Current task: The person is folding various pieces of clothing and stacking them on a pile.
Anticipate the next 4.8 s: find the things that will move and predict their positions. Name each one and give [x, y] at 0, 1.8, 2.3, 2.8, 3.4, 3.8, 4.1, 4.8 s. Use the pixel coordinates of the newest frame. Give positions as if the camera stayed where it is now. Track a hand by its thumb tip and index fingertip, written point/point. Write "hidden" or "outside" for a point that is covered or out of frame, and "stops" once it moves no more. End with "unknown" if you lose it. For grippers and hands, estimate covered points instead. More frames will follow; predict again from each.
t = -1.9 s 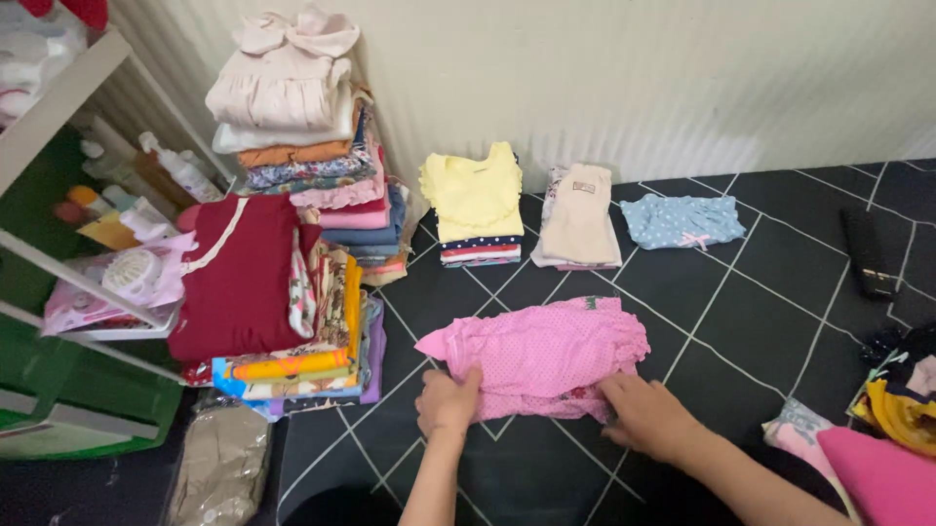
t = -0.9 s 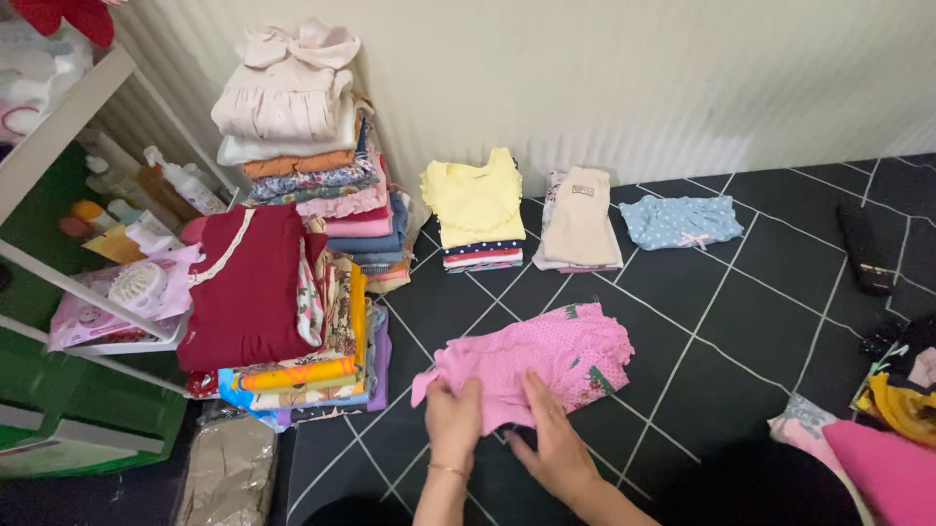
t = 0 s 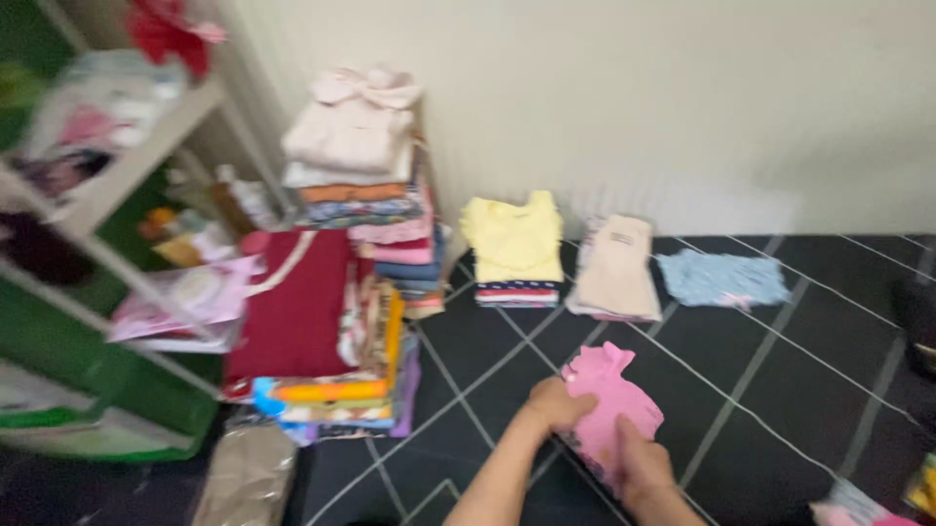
pink polka-dot garment: [611, 409] [313, 270] hidden hidden hidden [297, 281] stops
hot pink top: [898, 520] [898, 520] [898, 520] outside outside outside outside [676, 388]
left hand: [594, 400]/[568, 391] [371, 334]/[357, 290] unknown
right hand: [620, 417]/[611, 431] [518, 512]/[513, 499] outside outside outside outside outside [628, 492]/[639, 460]

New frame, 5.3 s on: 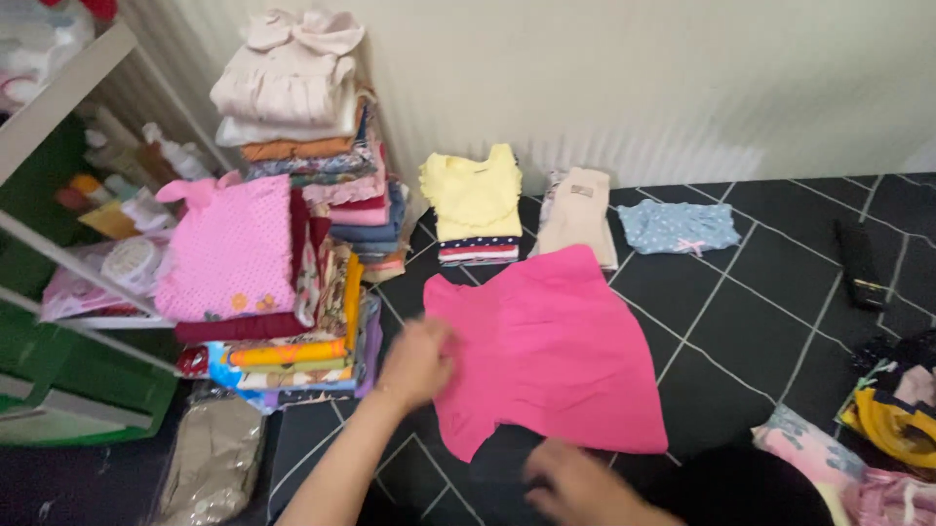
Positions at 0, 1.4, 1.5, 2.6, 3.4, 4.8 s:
hot pink top: [544, 355] [538, 362] [543, 366] [539, 385] [549, 384] [557, 301]
left hand: [447, 359]/[454, 342] [450, 385]/[420, 353] [449, 355]/[426, 334] [454, 354]/[436, 345] [455, 385]/[436, 391] [525, 292]/[502, 283]
right hand: [536, 505]/[533, 477] [609, 345]/[605, 318] [593, 321]/[572, 295] [564, 403]/[573, 358] [470, 447]/[470, 369] [554, 327]/[555, 320]

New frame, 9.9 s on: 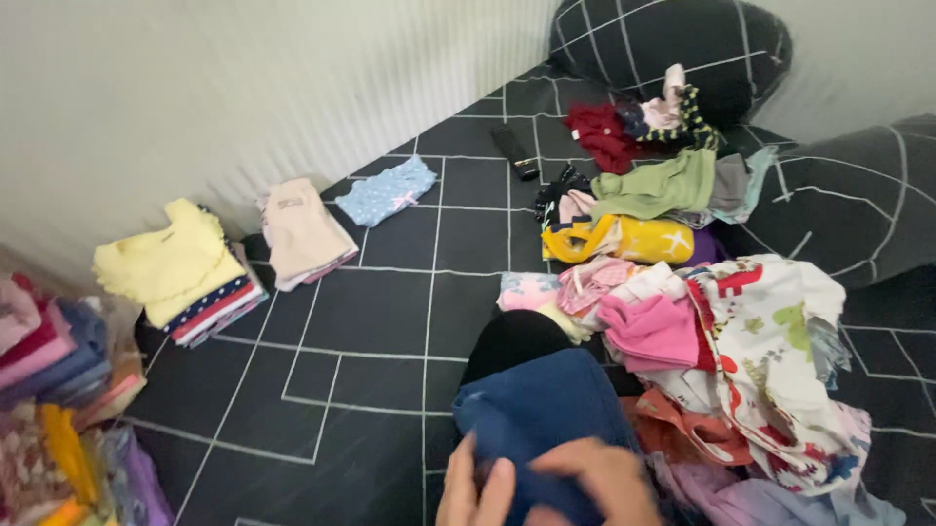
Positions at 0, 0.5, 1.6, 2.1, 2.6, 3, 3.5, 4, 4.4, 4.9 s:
blue denim dress: [544, 424] [442, 471] [352, 355] [349, 359] [355, 371] [361, 359] [340, 331] [328, 328] [342, 352] [337, 354]
left hand: [501, 464]/[461, 418] [323, 508]/[317, 462] [203, 465]/[220, 473] [259, 460]/[236, 451] outside/[268, 501] [215, 458]/[228, 452] [168, 351]/[163, 353] [177, 374]/[178, 366] [214, 458]/[232, 439] [247, 398]/[225, 369]
right hand: [551, 489]/[569, 441] [556, 432]/[583, 405] [452, 277]/[463, 248] [453, 355]/[447, 337] [447, 287]/[448, 284] [418, 241]/[418, 233] [361, 193]/[355, 187] [346, 194]/[338, 187] [443, 279]/[431, 270] [390, 287]/[376, 260]

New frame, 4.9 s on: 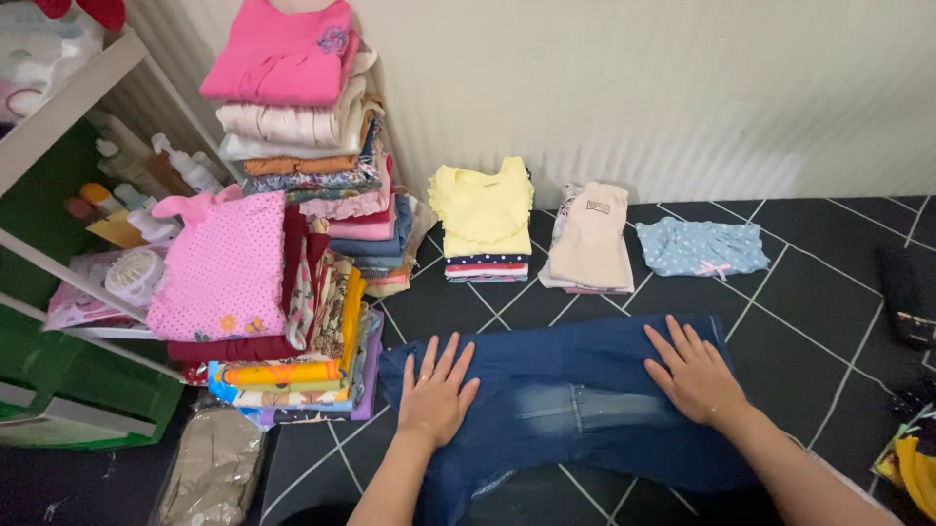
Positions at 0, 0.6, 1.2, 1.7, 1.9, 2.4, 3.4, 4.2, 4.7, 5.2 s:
blue denim dress: [570, 402] [567, 408] [572, 364] [556, 369] [569, 362] [600, 361] [649, 361] [656, 375] [365, 72] [308, 77]
left hand: [475, 380]/[473, 340] [424, 508]/[452, 474] [422, 354]/[422, 366] [433, 359]/[421, 327] [429, 375]/[388, 365] [507, 394]/[478, 365] [600, 345]/[563, 295] [658, 357]/[625, 345] [310, 17]/[291, 17] [266, 40]/[240, 46]
right hand: [647, 364]/[648, 326] [706, 500]/[707, 465] [715, 316]/[715, 314] [653, 334]/[663, 297] [506, 414]/[503, 359] [484, 397]/[496, 371] [582, 385]/[601, 355] [686, 368]/[680, 386] [405, 30]/[433, 22] [324, 28]/[353, 50]

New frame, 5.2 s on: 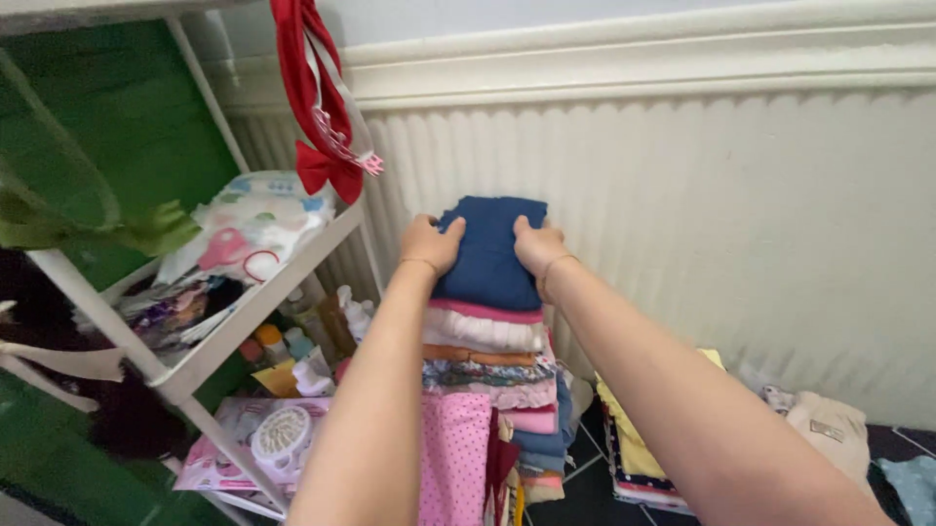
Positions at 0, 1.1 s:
left hand: [462, 221]/[432, 220] [463, 230]/[457, 252]
right hand: [522, 216]/[535, 231] [507, 233]/[545, 217]

